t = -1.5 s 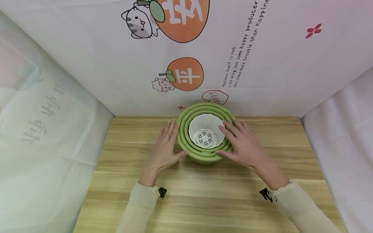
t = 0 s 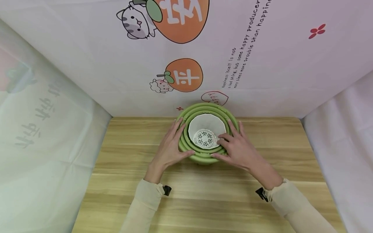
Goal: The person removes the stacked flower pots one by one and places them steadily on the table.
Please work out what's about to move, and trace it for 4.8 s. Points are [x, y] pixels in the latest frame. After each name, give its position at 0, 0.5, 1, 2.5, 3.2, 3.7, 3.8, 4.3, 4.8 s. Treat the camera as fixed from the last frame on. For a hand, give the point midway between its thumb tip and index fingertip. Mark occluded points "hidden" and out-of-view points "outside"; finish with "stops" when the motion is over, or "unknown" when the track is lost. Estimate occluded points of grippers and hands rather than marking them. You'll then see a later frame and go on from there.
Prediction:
white plastic flower pot: [207, 131] [207, 131] [208, 129] [207, 128] [207, 126] [208, 125] [209, 124] [212, 121] [216, 117]
right hand: [219, 150] [220, 148] [219, 147] [218, 145] [219, 142] [219, 140] [219, 139] [224, 136] [229, 133]

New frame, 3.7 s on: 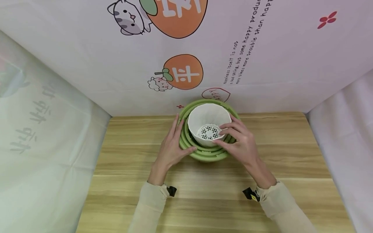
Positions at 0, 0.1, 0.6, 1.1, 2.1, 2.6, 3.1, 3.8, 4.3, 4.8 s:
white plastic flower pot: [210, 124] [210, 124] [213, 121] [218, 117] [235, 111] [251, 108] [261, 106] [269, 109] [271, 112] [272, 114]
right hand: [221, 139] [221, 139] [226, 136] [232, 133] [251, 129] [265, 125] [274, 122] [278, 122] [279, 124] [280, 126]

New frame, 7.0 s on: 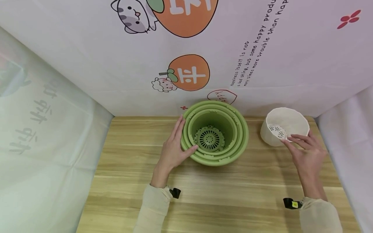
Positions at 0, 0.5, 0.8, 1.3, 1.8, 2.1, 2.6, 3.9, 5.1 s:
right hand: [291, 141] [291, 141] [290, 142] [291, 141] [291, 137] [289, 135] [281, 132] [264, 128] [242, 133]

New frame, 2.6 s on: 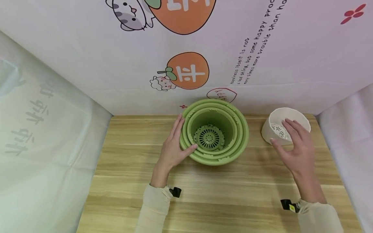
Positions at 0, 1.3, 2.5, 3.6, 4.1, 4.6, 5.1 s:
right hand: [282, 131] [264, 127] [242, 133] [229, 144] [226, 146] stops

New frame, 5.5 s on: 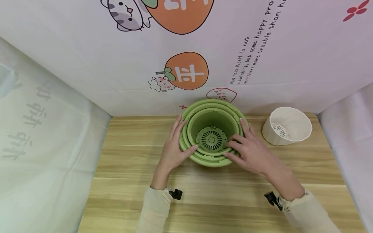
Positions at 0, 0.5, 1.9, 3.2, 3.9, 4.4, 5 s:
small green plastic flower pot: [213, 131] [215, 132] [217, 131] [218, 127] [218, 126] stops
right hand: [229, 151] [230, 152] [233, 155] [235, 150] [235, 150] stops

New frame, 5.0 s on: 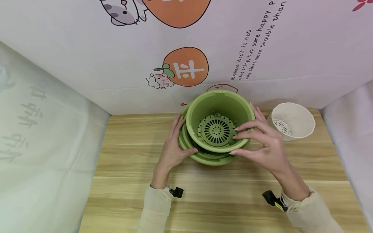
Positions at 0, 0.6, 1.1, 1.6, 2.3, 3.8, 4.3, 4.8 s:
small green plastic flower pot: [220, 122] [223, 119] [226, 116] [233, 116] [239, 116] [266, 116] [280, 115] [288, 116]
right hand: [239, 147] [242, 146] [246, 142] [252, 143] [260, 143] [286, 142] [300, 145] [308, 145]

